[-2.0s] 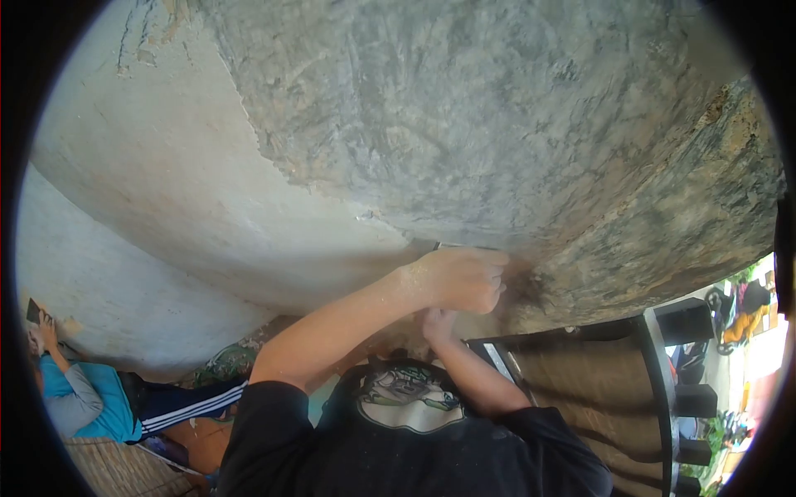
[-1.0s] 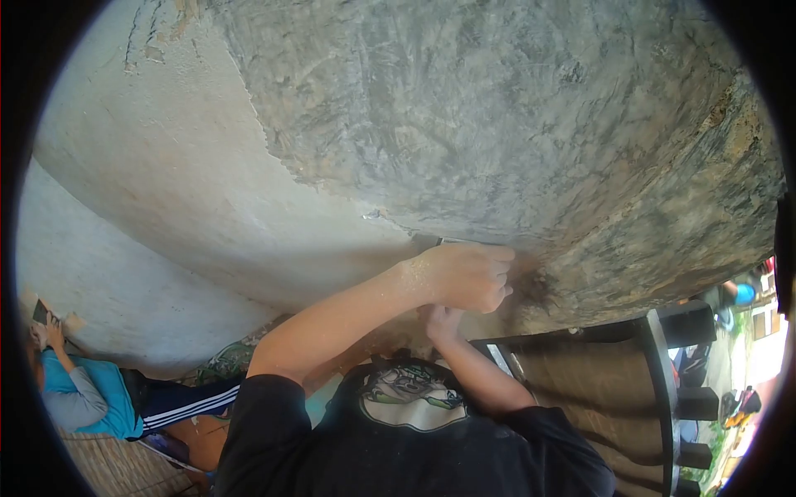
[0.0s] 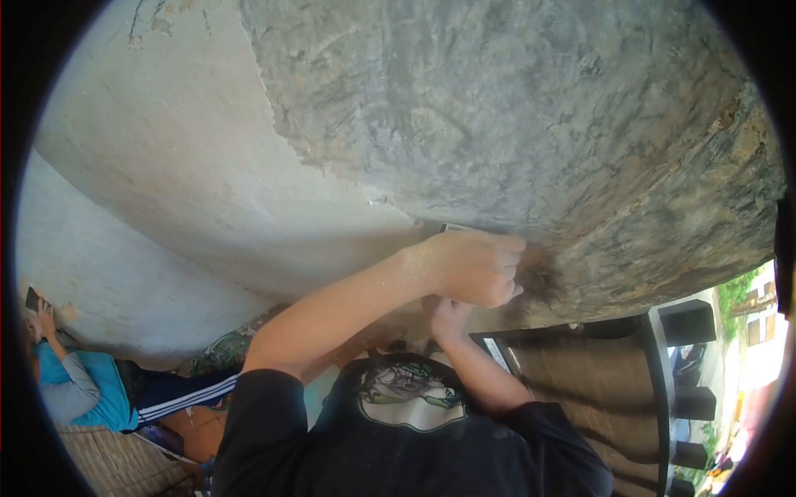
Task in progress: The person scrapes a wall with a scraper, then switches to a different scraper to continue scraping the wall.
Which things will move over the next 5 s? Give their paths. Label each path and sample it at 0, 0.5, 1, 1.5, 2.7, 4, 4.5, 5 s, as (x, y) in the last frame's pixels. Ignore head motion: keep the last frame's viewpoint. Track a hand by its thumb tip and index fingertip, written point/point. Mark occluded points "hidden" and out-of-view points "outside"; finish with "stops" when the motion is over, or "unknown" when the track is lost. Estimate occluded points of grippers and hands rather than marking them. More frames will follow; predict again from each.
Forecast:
wide metal scraper with barcode label: (450, 227) (450, 233) (448, 231) (458, 223) (489, 219) (461, 201) (453, 195) (464, 204)
left hand: (494, 284)/(482, 280) (490, 285)/(475, 283) (490, 283)/(478, 281) (506, 280)/(486, 277) (560, 268)/(537, 272) (550, 227)/(522, 241) (538, 228)/(515, 238) (545, 244)/(522, 253)
right hand: (443, 276)/(432, 277) (441, 282)/(435, 276) (432, 282)/(429, 274) (429, 278)/(431, 266) (518, 286)/(520, 260) (515, 261)/(526, 247) (515, 258)/(529, 244) (515, 248)/(522, 258)

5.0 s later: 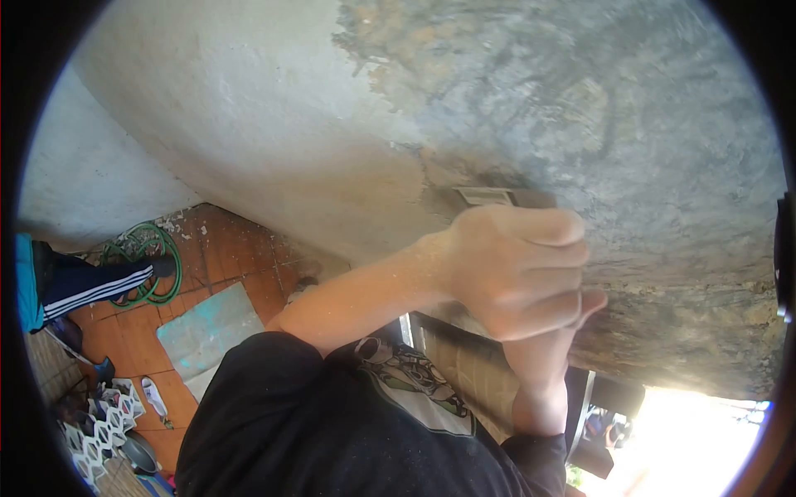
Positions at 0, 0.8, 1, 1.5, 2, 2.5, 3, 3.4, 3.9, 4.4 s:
wide metal scraper with barcode label: (493, 198) (498, 214) (508, 219) (514, 234) (498, 209) (504, 209) (481, 196) (500, 215) (512, 228) (507, 241)
left hand: (574, 297)/(551, 297) (563, 307)/(538, 307) (566, 311)/(538, 311) (571, 311)/(555, 306) (561, 306)/(539, 303) (574, 305)/(538, 306) (553, 292)/(531, 292) (569, 300)/(539, 295) (574, 332)/(547, 322) (568, 327)/(556, 315)
right hand: (522, 272)/(516, 279) (522, 295)/(527, 278) (535, 298)/(542, 283) (542, 286)/(551, 283) (499, 293)/(510, 272) (490, 298)/(522, 267) (488, 284)/(497, 266) (501, 284)/(503, 273) (536, 304)/(543, 289) (534, 266)/(530, 266)

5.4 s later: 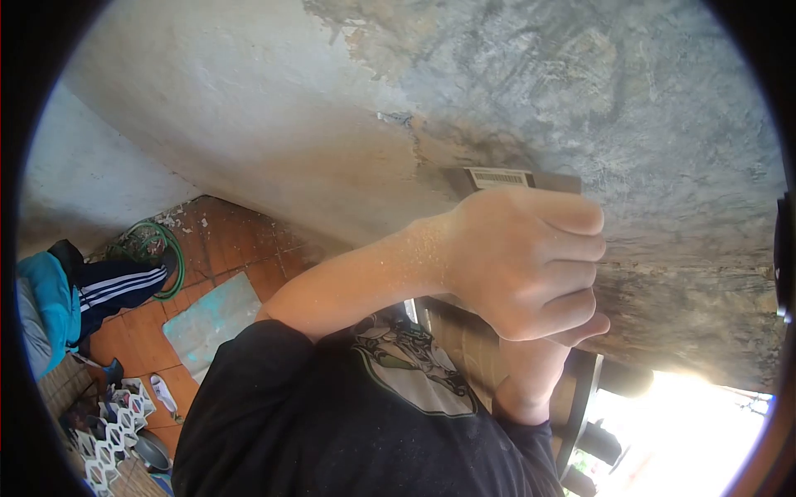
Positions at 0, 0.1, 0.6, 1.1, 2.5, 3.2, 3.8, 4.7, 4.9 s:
wide metal scraper with barcode label: (510, 180) (520, 187) (527, 204) (514, 192) (510, 182) (503, 180) (516, 190) stops
left hand: (607, 317)/(545, 288) (603, 312)/(546, 291) (597, 313)/(555, 302) (571, 295)/(549, 292) (551, 300)/(542, 297) (586, 306)/(537, 290) (590, 305)/(542, 295) (582, 305)/(535, 292) (581, 306)/(538, 295)
right hand: (546, 254)/(557, 254) (552, 265)/(559, 265) (542, 264)/(547, 272) (551, 261)/(561, 273) (518, 287)/(526, 264) (509, 276)/(512, 269) (497, 277)/(514, 264) (496, 275)/(520, 264) (512, 273)/(520, 260)

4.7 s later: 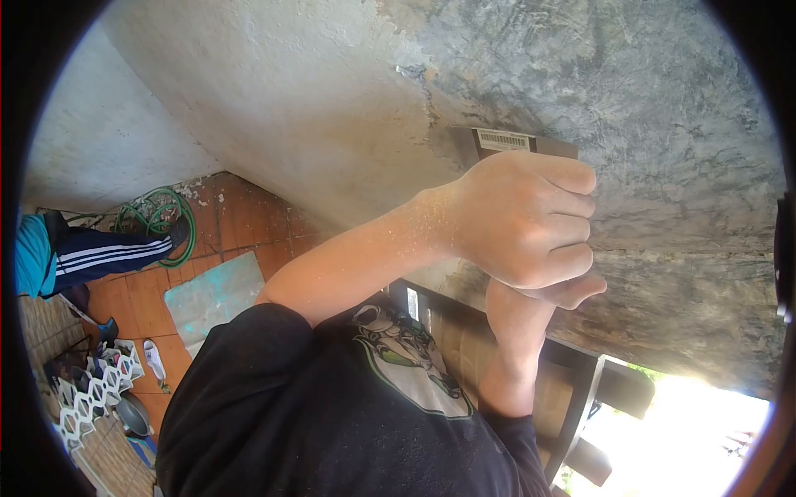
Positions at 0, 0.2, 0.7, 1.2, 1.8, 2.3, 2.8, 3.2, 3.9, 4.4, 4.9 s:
wide metal scraper with barcode label: (510, 143) (514, 146) (517, 155) (516, 157) (513, 162) (510, 170) (489, 169) (485, 171) (495, 186) (489, 165) (502, 151)
left hand: (587, 269)/(534, 247) (585, 271)/(538, 250) (555, 266)/(539, 255) (578, 265)/(535, 244) (565, 272)/(528, 257) (562, 281)/(511, 259) (486, 264)/(464, 243) (472, 257)/(454, 239) (488, 276)/(474, 260) (485, 267)/(460, 238) (498, 266)/(471, 235)
right hand: (497, 242)/(522, 230) (514, 244)/(524, 232) (523, 257)/(530, 249) (512, 240)/(523, 206) (507, 258)/(514, 227) (489, 258)/(506, 239) (419, 226)/(416, 218) (405, 217)/(403, 208) (407, 246)/(412, 230) (415, 219)/(396, 211) (411, 211)/(397, 203)

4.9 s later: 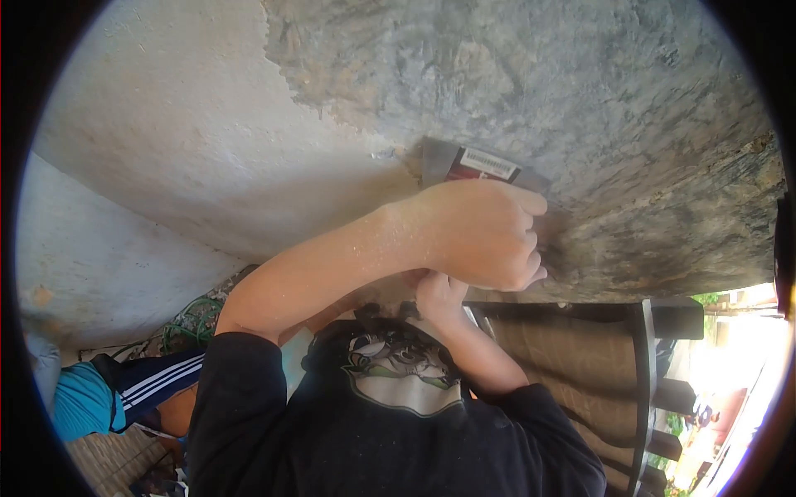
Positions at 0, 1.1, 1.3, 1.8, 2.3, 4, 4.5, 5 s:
wide metal scraper with barcode label: (483, 169) (485, 171) (460, 200) (463, 203) (471, 195) stops
left hand: (518, 267)/(486, 254) (519, 266)/(486, 251) (500, 270)/(471, 259) (513, 271)/(484, 264) (544, 262)/(512, 258) (546, 261)/(516, 261) (544, 263)/(514, 263) (541, 267)/(514, 264)
right hand: (431, 249)/(418, 246) (406, 256)/(411, 234) (399, 251)/(403, 229) (421, 258)/(426, 233) (462, 251)/(469, 225) (488, 258)/(487, 248) (481, 269)/(477, 265) (482, 262)/(483, 252)

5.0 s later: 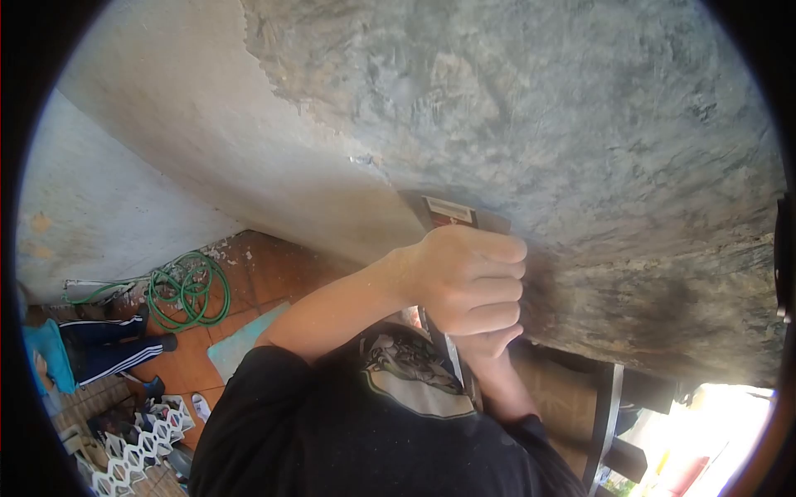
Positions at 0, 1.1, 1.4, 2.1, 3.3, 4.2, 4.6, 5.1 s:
wide metal scraper with barcode label: (453, 216) (454, 207) (453, 204) (433, 248) (371, 318) (364, 323) (377, 346) (385, 362)
left hand: (510, 311)/(480, 302) (506, 290)/(477, 289) (521, 292)/(497, 279) (494, 314)/(469, 316) (369, 344)/(381, 319) (372, 374)/(390, 367) (361, 365)/(381, 344) (378, 369)/(375, 335)
right hand: (457, 287)/(461, 276) (441, 274)/(443, 258) (444, 274)/(445, 261) (431, 314)/(429, 294) (373, 341)/(380, 331) (373, 381)/(370, 366) (376, 376)/(368, 379) (376, 396)/(373, 392)

